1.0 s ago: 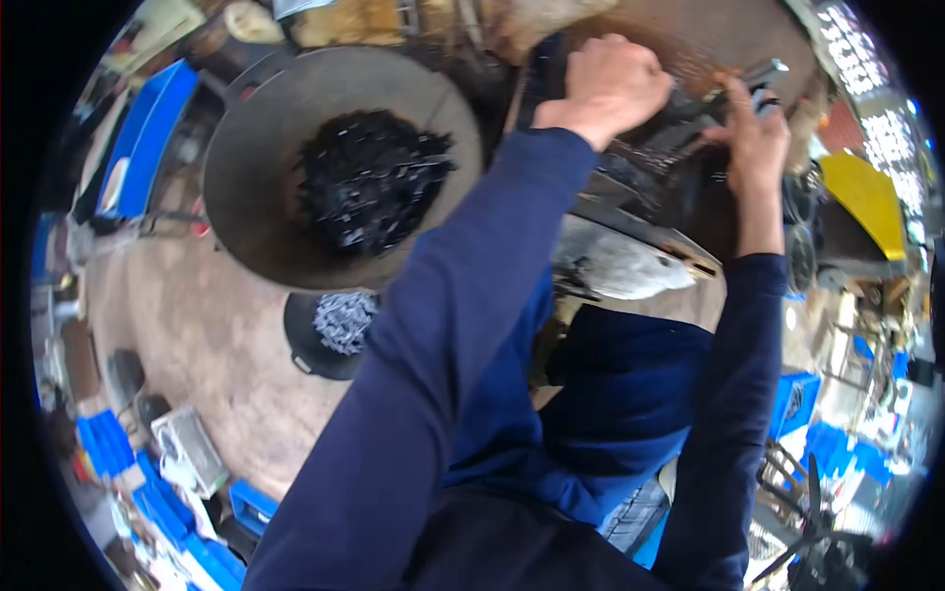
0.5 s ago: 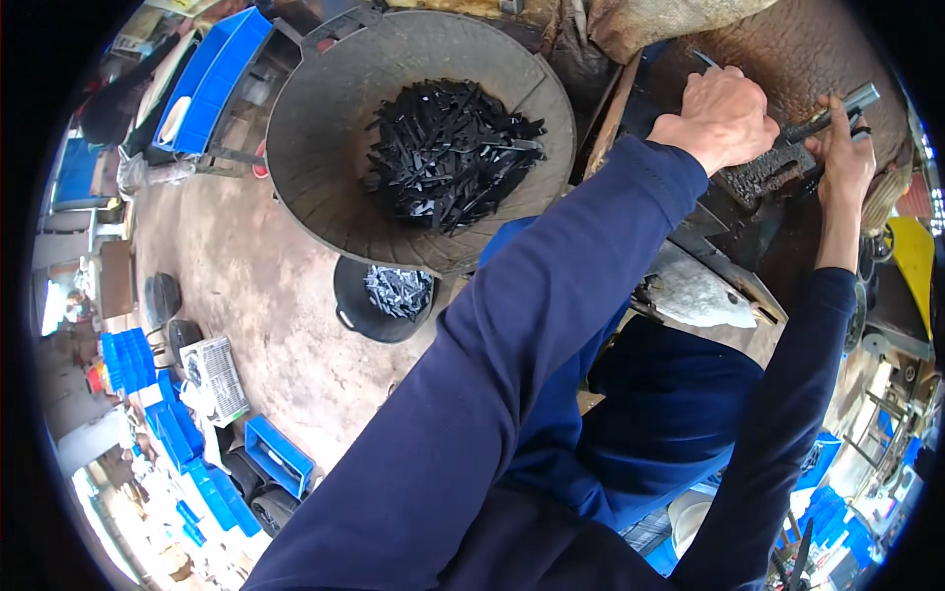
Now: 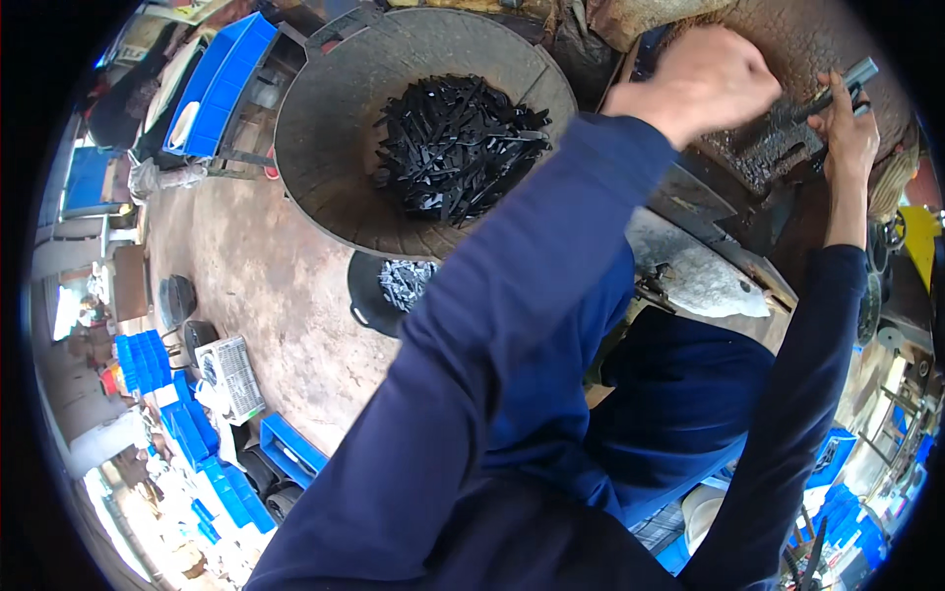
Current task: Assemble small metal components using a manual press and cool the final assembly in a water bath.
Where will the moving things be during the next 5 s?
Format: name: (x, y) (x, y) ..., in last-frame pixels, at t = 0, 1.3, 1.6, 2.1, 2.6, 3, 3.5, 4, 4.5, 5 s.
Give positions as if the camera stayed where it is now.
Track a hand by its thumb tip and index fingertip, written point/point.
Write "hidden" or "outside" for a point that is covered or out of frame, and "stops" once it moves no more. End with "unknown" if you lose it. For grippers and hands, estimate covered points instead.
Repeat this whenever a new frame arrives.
left hand: (758, 84)/(745, 82) (396, 129)/(381, 125) (399, 111)/(401, 117) (479, 120)/(476, 124) (489, 131)/(481, 128) stops
right hand: (832, 72)/(822, 72) (830, 67)/(839, 82) (834, 74)/(827, 71) (830, 65)/(826, 72) (830, 65)/(827, 73) (828, 66)/(827, 74) (828, 66)/(828, 73) (826, 67)/(826, 76) stops

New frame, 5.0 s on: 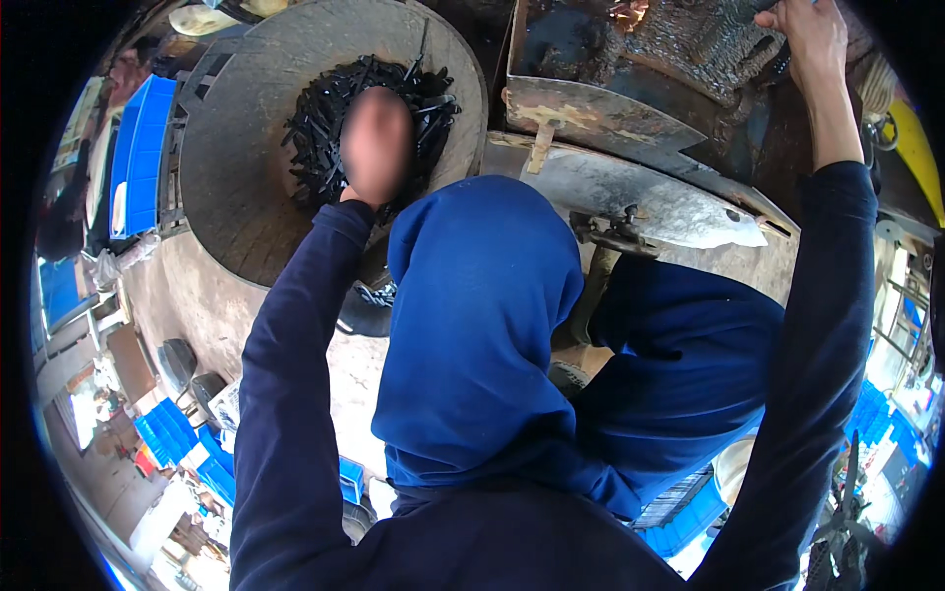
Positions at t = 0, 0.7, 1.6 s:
left hand: (396, 104)/(390, 104) (370, 93)/(378, 89) unknown

